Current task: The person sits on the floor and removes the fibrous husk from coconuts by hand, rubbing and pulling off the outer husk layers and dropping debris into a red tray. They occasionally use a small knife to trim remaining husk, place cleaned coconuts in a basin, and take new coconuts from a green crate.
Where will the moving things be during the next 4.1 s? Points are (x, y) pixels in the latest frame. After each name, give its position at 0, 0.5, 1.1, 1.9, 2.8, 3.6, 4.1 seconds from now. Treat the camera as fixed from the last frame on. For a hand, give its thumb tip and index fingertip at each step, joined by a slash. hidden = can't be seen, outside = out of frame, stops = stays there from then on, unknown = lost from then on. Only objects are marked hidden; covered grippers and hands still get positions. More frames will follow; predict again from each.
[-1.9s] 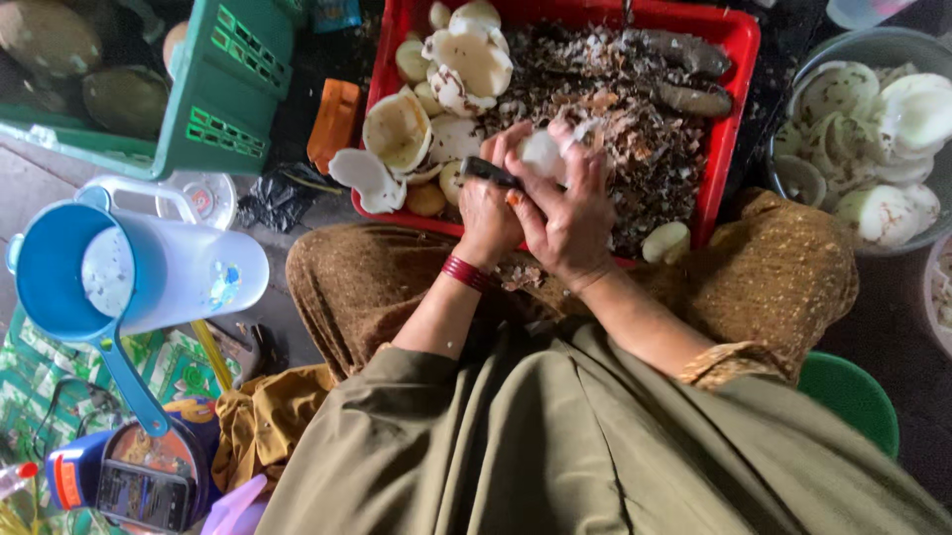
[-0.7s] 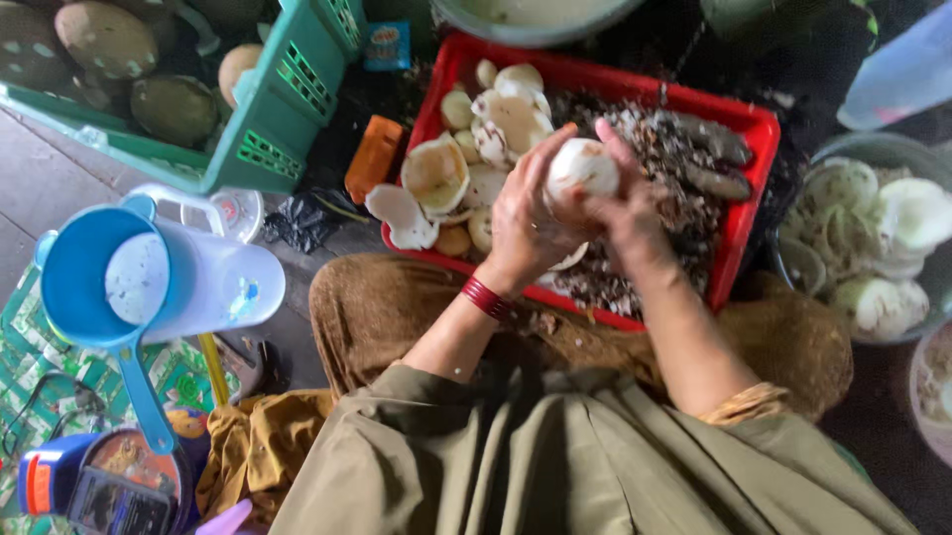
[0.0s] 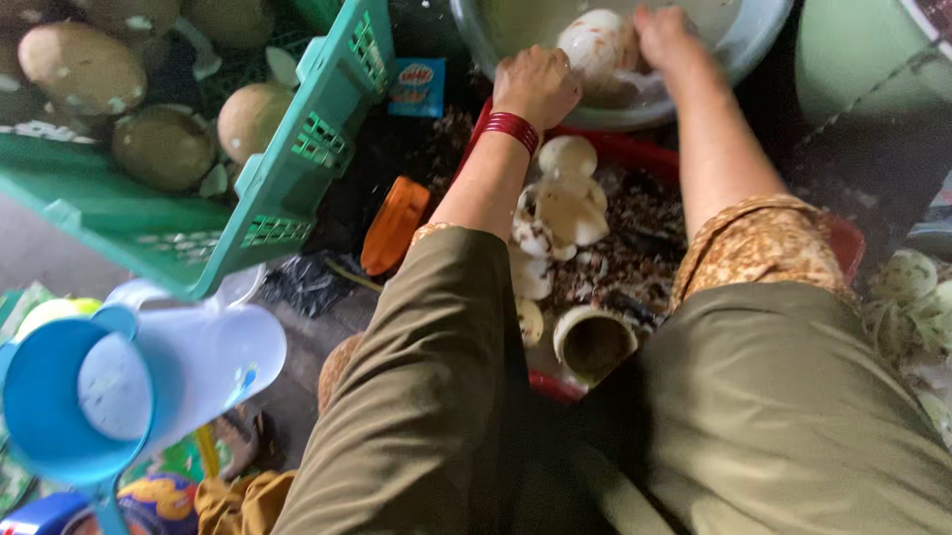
peeled white coconut: (598, 46) (595, 39) (777, 217) hidden hidden hidden hidden
left hand: (580, 63)/(562, 65) (571, 65)/(564, 50) (540, 96)/(534, 84) (497, 216)/(493, 202) (282, 47)/(264, 20) outside outside
right hand: (612, 37)/(626, 27) (569, 46)/(581, 20) (869, 211)/(846, 189) (831, 342)/(850, 296) (492, 6)/(475, 12) outside outside

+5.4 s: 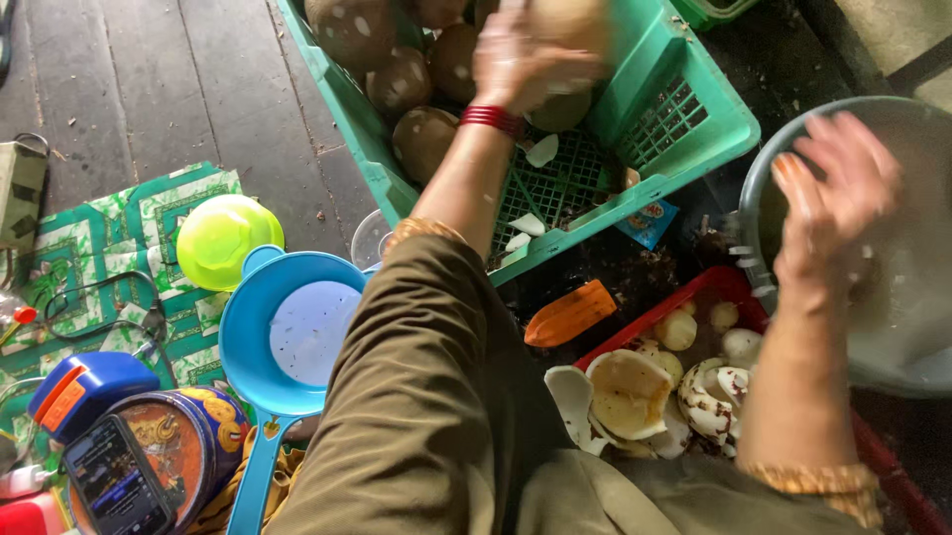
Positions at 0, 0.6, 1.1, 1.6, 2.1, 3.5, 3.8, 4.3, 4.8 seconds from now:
light brown coconut: (567, 30) (875, 272) (845, 239) (845, 239) (845, 239) (845, 239) hidden hidden hidden
round brown coconut: (558, 104) (569, 120) (621, 77) (896, 328) (857, 316) (857, 316) hidden hidden hidden
oval brown coconut: (427, 143) (427, 143) (427, 143) (467, 172) (746, 213) outside (854, 531) outside outside
left hand: (593, 64)/(551, 7) (559, 161)/(585, 71) (631, 82)/(613, 31) (473, 144)/(422, 117) (789, 185)/(783, 106) (756, 304)/(745, 256) outside/(815, 418) outside/(767, 532) outside/(739, 498)
right hand: (808, 173)/(842, 129) (821, 267)/(907, 239) (660, 176)/(756, 71) (819, 295)/(923, 274) (836, 333)/(845, 314) (941, 380)/outside (910, 522)/(872, 448) outside outside/(769, 517)

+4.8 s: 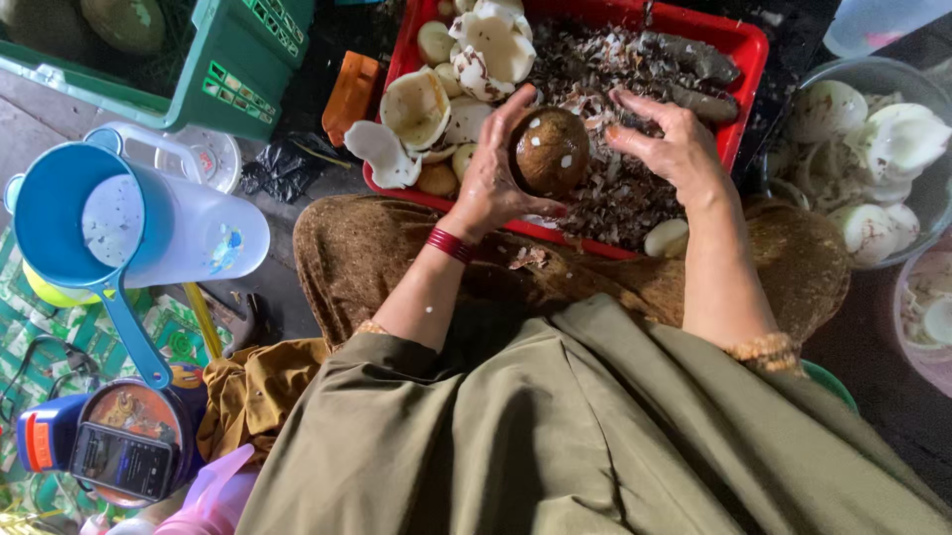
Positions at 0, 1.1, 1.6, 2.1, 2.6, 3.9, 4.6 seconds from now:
small dark peeling knife: hidden (558, 70) (543, 102) (528, 133) hidden (556, 64) (508, 138)
oval brown coconut: (552, 152) (557, 148) (552, 151) (548, 134) (547, 136) (552, 136) (544, 130)
left hand: (567, 205)/(520, 91) (567, 191)/(544, 110) (564, 181)/(546, 100) (570, 167)/(539, 91) (571, 175)/(541, 104) (566, 183)/(543, 100) (570, 169)/(543, 84)
right hand: (610, 144)/(612, 120) (564, 109)/(556, 108) (570, 121)/(568, 122) (561, 141)/(562, 118) (561, 117)/(558, 116) (562, 107)/(548, 97) (569, 111)/(575, 93)

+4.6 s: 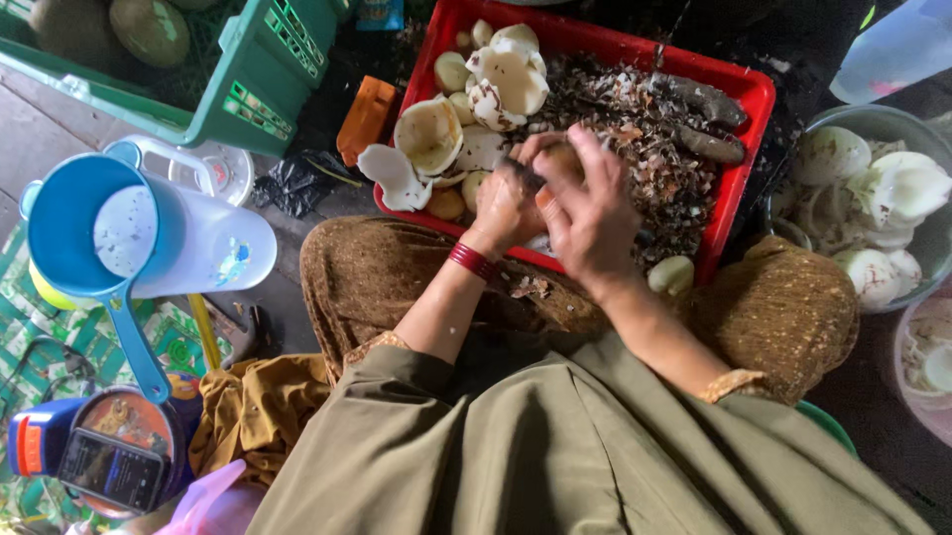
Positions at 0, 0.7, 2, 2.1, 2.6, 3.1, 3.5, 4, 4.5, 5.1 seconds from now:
small dark peeling knife: (521, 174) hidden (595, 112) (584, 121) (527, 167) (573, 102) (523, 177) hidden hidden (579, 112)
oval brown coconut: (558, 171) (559, 178) (578, 181) (559, 175) (557, 178) (571, 175) (559, 171) (561, 173) (572, 179) (567, 179)
left hand: (580, 207)/(558, 125) (577, 216)/(566, 141) (575, 225)/(564, 132) (575, 208)/(564, 126) (580, 205)/(560, 133) (585, 221)/(560, 135) (579, 204)/(556, 131) (581, 213)/(553, 138) (574, 219)/(561, 135) (577, 226)/(552, 140)
right hand: (582, 151)/(588, 134) (574, 152)/(576, 154) (597, 137)/(584, 135) (587, 162)/(598, 138) (567, 163)/(569, 148) (575, 152)/(572, 145) (579, 163)/(586, 140) (574, 147)/(578, 128) (581, 153)/(580, 135) (582, 145)/(577, 141)

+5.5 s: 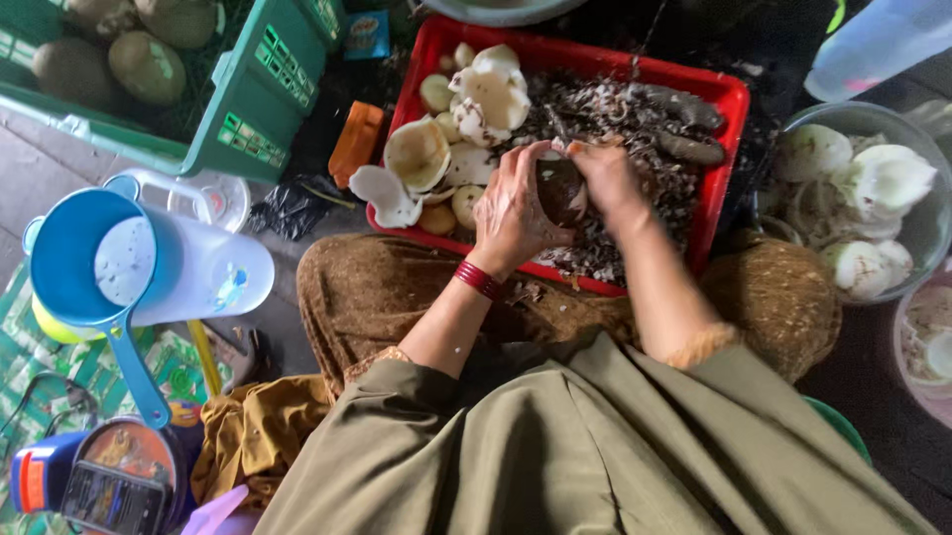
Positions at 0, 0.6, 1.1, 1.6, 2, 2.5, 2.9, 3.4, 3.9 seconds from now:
small dark peeling knife: (558, 125) (536, 153) (517, 178) (557, 120) (557, 125) (557, 132) (557, 137) (557, 125) hidden
oval brown coconut: (558, 190) (541, 177) (546, 182) (552, 193) (545, 189) (554, 193) (556, 192) (550, 188) (539, 189)
left hand: (566, 234)/(539, 143) (565, 212)/(537, 138) (562, 216)/(540, 146) (567, 233)/(546, 152) (572, 221)/(546, 144) (564, 230)/(546, 151) (566, 227)/(554, 150) (567, 230)/(546, 149) (556, 235)/(529, 139)

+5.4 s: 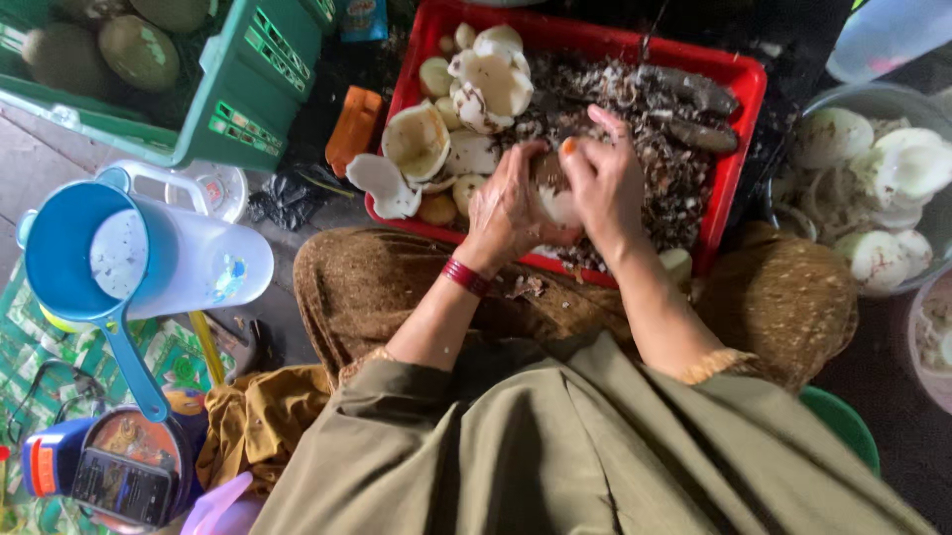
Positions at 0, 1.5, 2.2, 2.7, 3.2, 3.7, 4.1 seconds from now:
oval brown coconut: (553, 189) (558, 183) (552, 181) (543, 166) (548, 179) (544, 181) (553, 178)
right hand: (564, 141)/(569, 130) (580, 149)/(571, 153) (571, 150)/(567, 137) (554, 165)/(559, 143) (588, 151)/(585, 139) (564, 152)/(572, 133) (574, 151)/(566, 154)

